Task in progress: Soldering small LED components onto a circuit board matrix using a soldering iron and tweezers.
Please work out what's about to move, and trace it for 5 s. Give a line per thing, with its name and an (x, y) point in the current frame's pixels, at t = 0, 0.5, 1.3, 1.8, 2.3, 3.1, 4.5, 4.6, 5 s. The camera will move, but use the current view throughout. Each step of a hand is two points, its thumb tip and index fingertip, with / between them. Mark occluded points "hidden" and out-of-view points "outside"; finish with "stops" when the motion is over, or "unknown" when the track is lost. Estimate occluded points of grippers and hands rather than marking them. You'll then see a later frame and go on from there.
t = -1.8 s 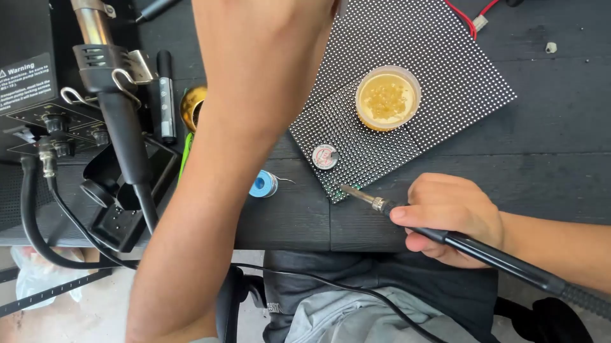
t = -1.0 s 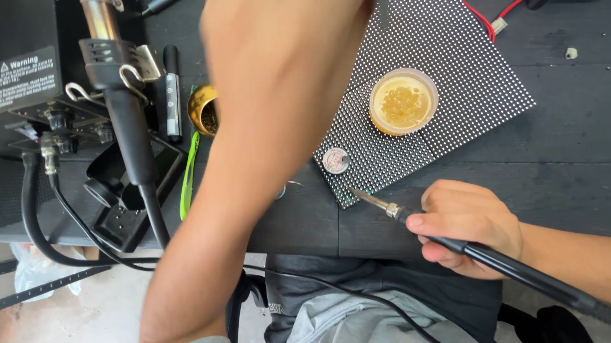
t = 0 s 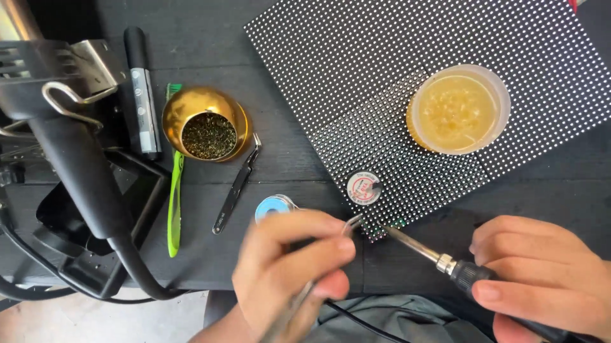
black soldering iron: (506, 300) (497, 293) (490, 289) (489, 288) (487, 285) (483, 282) stops
silver curved tweezers: (307, 286) (306, 257) (327, 249) (324, 248) (319, 242) stops
left hand: (341, 278)/(345, 246) (339, 248)/(330, 231) (350, 236)/(343, 227) (348, 231)/(343, 224) (347, 227)/(342, 221) stops
right hand: (504, 329)/(476, 290) (492, 325)/(472, 289) (484, 314)/(467, 281) (482, 311)/(465, 278) (481, 308)/(461, 277) (480, 309)/(458, 276) stops

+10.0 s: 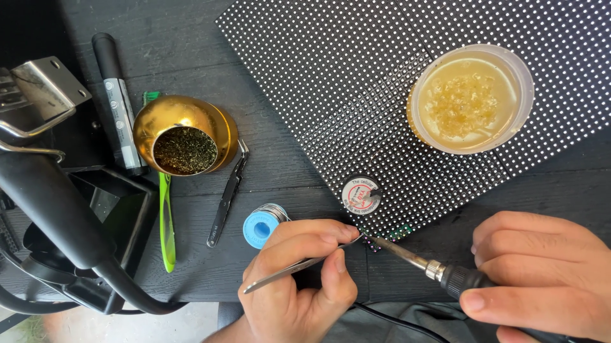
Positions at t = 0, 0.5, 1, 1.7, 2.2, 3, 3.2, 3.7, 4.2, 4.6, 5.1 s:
black soldering iron: (498, 301) (498, 301) (497, 302) (499, 302) (501, 304) (508, 305) (509, 305) (515, 307) (528, 310) (539, 294) (512, 248)
silver curved tweezers: (304, 264) (303, 264) (305, 264) (305, 265) (305, 266) (307, 267) (307, 266) (308, 267) (306, 265) (284, 292) outside
left hand: (336, 246)/(326, 244) (336, 246)/(326, 244) (336, 246)/(326, 244) (337, 247)/(328, 245) (338, 247)/(329, 244) (337, 247)/(328, 245) (337, 245)/(330, 245) (339, 249)/(331, 243) (339, 252)/(329, 243) (323, 279)/(306, 269) outside
right hand: (504, 336)/(468, 296) (505, 335)/(466, 298) (502, 335)/(466, 300) (503, 337)/(467, 297) (506, 334)/(471, 301) (517, 338)/(483, 305) (516, 336)/(483, 304) (494, 316)/(491, 308) (500, 330)/(506, 320) outside/(504, 326) outside/(474, 311)

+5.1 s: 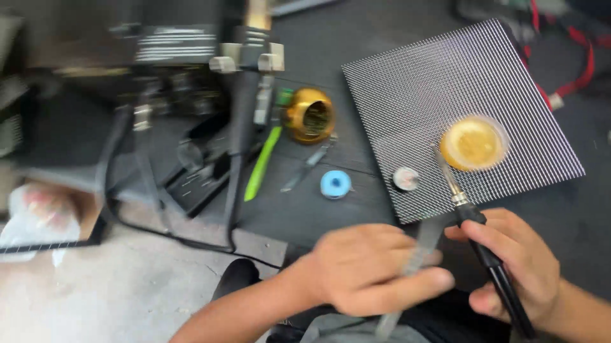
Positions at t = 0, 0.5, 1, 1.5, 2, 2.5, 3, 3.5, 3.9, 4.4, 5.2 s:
black soldering iron: (487, 255) (184, 311) (132, 167) (181, 169) stops
silver curved tweezers: (411, 272) (228, 240) (44, 209) (215, 214) (364, 219) (365, 198) (367, 196) (374, 191) (370, 193) (372, 196) (379, 197)
small round spool with red-and-white label: (406, 179) (406, 179) (406, 179) (407, 178) (419, 191) (422, 191) (427, 180) stops
left hand: (432, 282)/(431, 269) outside (66, 202)/(75, 194) (65, 251)/(77, 238) (375, 219)/(391, 203) (384, 196)/(380, 179) (383, 194)/(381, 178) (381, 194)/(387, 187) (381, 189)/(385, 180) (384, 189)/(384, 188) (393, 187)/(389, 195)
right hand: (480, 304)/(470, 232) (403, 334)/(394, 304) (419, 218)/(403, 201) (419, 193)/(394, 186) (420, 191)/(406, 179) (425, 189)/(412, 172) (422, 189)/(413, 168) (409, 203)/(410, 179) (420, 198)/(422, 175) (411, 197)/(418, 178) (415, 186)/(421, 186)

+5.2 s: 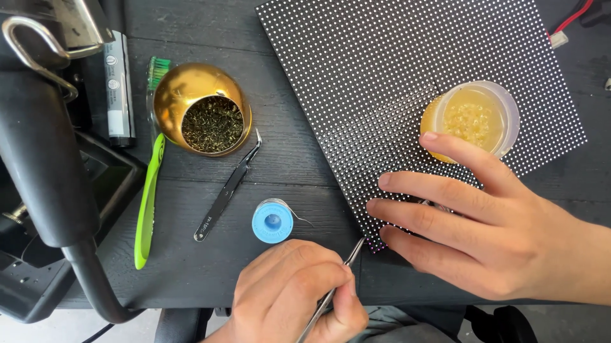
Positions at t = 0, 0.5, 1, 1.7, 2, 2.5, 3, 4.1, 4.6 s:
left hand: (352, 279)/(345, 274) (354, 274)/(349, 272) (352, 275)/(348, 273) (354, 276)/(349, 273) (356, 275)/(353, 280) (354, 285)/(353, 285) stops
right hand: (384, 239)/(393, 237) (386, 242)/(399, 238) (382, 246)/(397, 240) (384, 248)/(397, 240) (383, 249)/(395, 242) (386, 249)/(398, 242) (384, 246)/(400, 241) (382, 249)/(396, 243) (385, 254)/(381, 241)

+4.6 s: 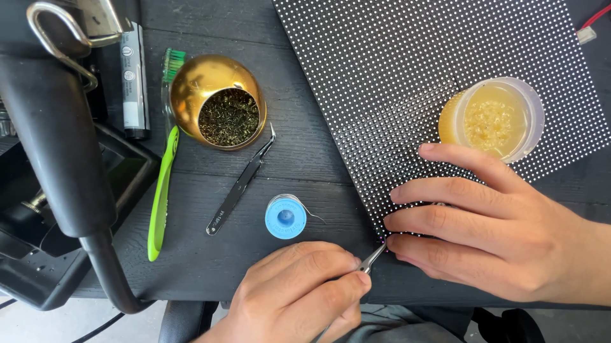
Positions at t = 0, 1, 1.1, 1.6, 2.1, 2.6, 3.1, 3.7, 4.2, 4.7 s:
silver curved tweezers: (343, 293) (342, 293) (342, 293) (341, 293) (343, 294) (331, 299) outside (517, 271) (495, 244) (471, 234)
black curved tweezers: (242, 182) (242, 182) (242, 182) (242, 182) (242, 182) (242, 182) (242, 182) (244, 199) outside (341, 267)
left hand: (353, 274)/(361, 284) (357, 277)/(361, 282) (359, 278)/(361, 282) (356, 275)/(362, 282) (351, 273)/(361, 286) (360, 291)/(345, 283) outside (240, 220)/(224, 212) outside (366, 265)/(343, 252)
right hand: (398, 253)/(395, 239) (393, 258)/(403, 244) (393, 258)/(398, 243) (391, 258)/(393, 245) (394, 270)/(401, 244) (407, 273)/(429, 249) outside/(410, 325) (464, 274)/(439, 262) (459, 255)/(430, 246) (446, 241)/(425, 229)

